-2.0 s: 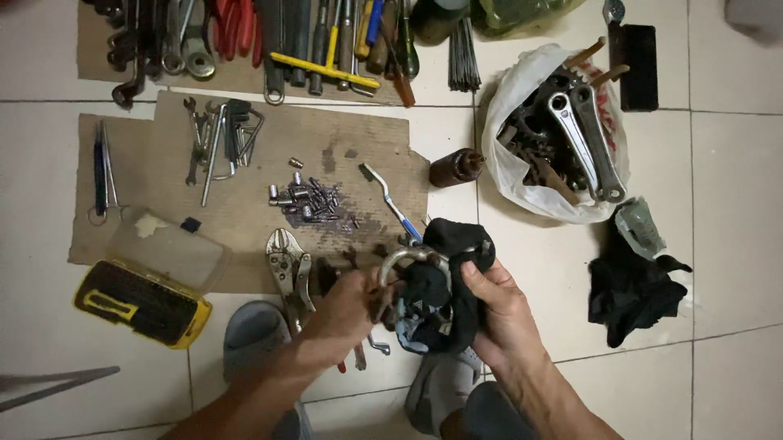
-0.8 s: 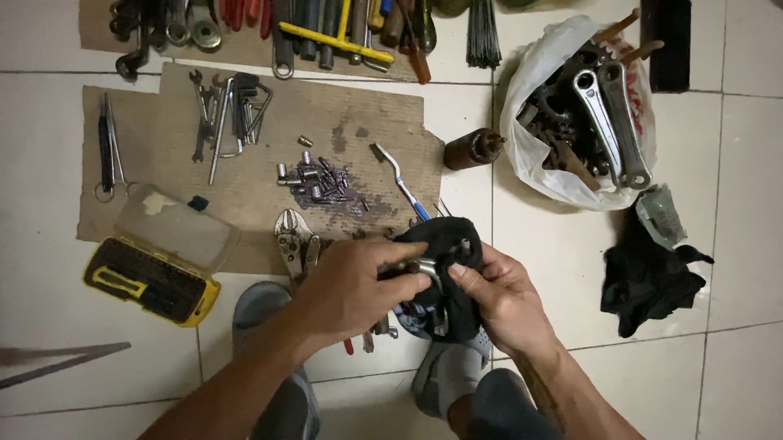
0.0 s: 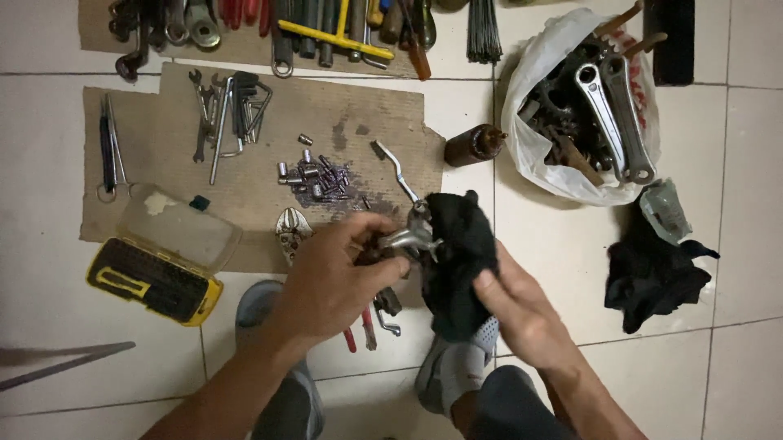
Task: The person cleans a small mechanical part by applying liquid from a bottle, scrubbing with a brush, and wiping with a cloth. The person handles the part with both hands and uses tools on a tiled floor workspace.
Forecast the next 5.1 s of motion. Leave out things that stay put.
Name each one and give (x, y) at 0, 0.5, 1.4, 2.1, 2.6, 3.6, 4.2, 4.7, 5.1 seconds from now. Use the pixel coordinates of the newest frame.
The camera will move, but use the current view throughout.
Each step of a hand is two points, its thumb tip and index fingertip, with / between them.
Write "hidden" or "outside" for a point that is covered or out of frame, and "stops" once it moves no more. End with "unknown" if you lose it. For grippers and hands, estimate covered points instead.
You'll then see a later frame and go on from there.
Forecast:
silver metal bicycle brake caliper: (406, 242) (419, 264) (415, 267) (398, 233) (389, 230) (395, 233) (393, 234) (393, 217) (409, 236)
black wiping cloth: (460, 263) (455, 250) (475, 246) (477, 255) (430, 246) (434, 242) (453, 244) (436, 270) (449, 256)
left hand: (404, 262)/(399, 234) (432, 274)/(426, 288) (391, 289)/(410, 263) (402, 255)/(391, 250) (409, 238)/(407, 235) (406, 231)/(410, 224) (403, 218)/(402, 228) (392, 231)/(389, 222) (416, 271)/(424, 253)
right hand: (476, 272)/(460, 219) (448, 274)/(445, 271) (489, 265)/(483, 216) (512, 243)/(502, 210) (430, 281)/(423, 252) (447, 282)/(444, 242) (485, 230)/(485, 200) (481, 241)/(454, 220) (453, 241)/(451, 235)

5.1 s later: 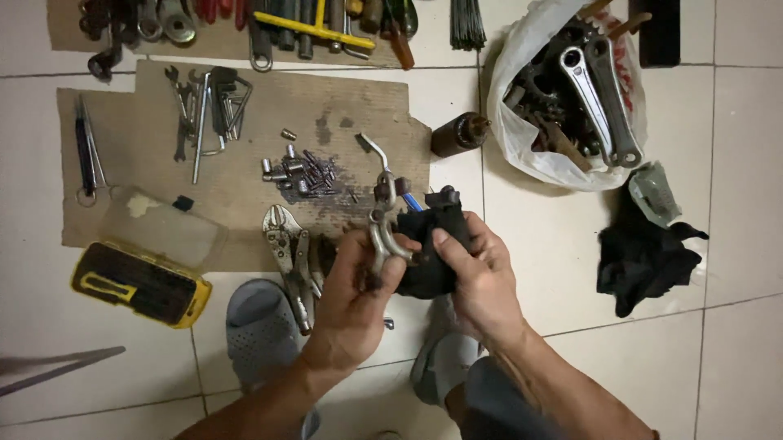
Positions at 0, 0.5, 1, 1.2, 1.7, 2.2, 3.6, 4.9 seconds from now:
silver metal bicycle brake caliper: (391, 230) (376, 228) (375, 230) (377, 231) (368, 238) (374, 257) (365, 195) (375, 232)
black wiping cloth: (431, 248) (448, 237) (437, 247) (432, 251) (463, 257) (449, 241) stops
left hand: (397, 264)/(407, 246) (354, 230)/(377, 232) (358, 233)/(378, 235) (364, 242)/(391, 257) (349, 232)/(367, 223) (367, 247)/(383, 268) (308, 181)/(396, 191) (322, 185)/(402, 237)
right hand: (437, 233)/(436, 227) (474, 243)/(471, 197) (463, 238)/(451, 212) (458, 240)/(449, 217) (509, 225)/(505, 215) (415, 346)/(436, 222) (369, 295)/(405, 213) (409, 261)/(431, 192)

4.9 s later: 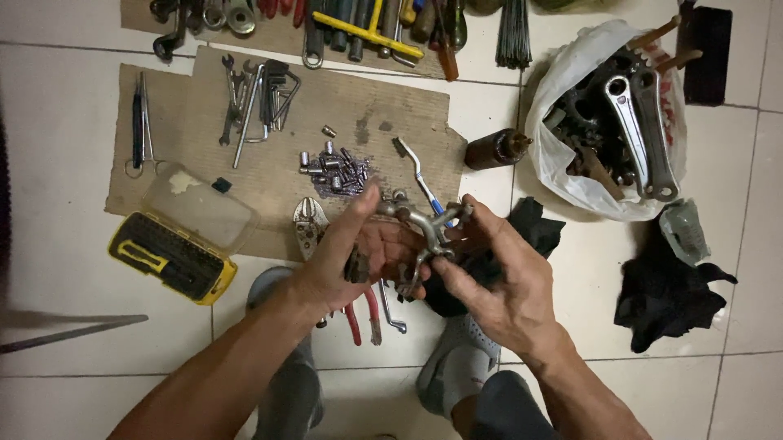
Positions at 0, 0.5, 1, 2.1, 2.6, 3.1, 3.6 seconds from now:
silver metal bicycle brake caliper: (414, 230) (434, 240) (436, 251) (425, 260) (434, 249) stops
left hand: (371, 178)/(438, 238) (432, 301)/(437, 242) (450, 318)/(441, 227) (385, 223)/(443, 265) (407, 228)/(429, 244) (406, 221)/(428, 238) (397, 224)/(424, 251)
right hand: (442, 262)/(473, 197) (451, 257)/(479, 206) (477, 245)/(472, 210) (468, 252)/(461, 233) (480, 239)/(476, 227) (478, 235)/(472, 227) (492, 232)/(483, 251)

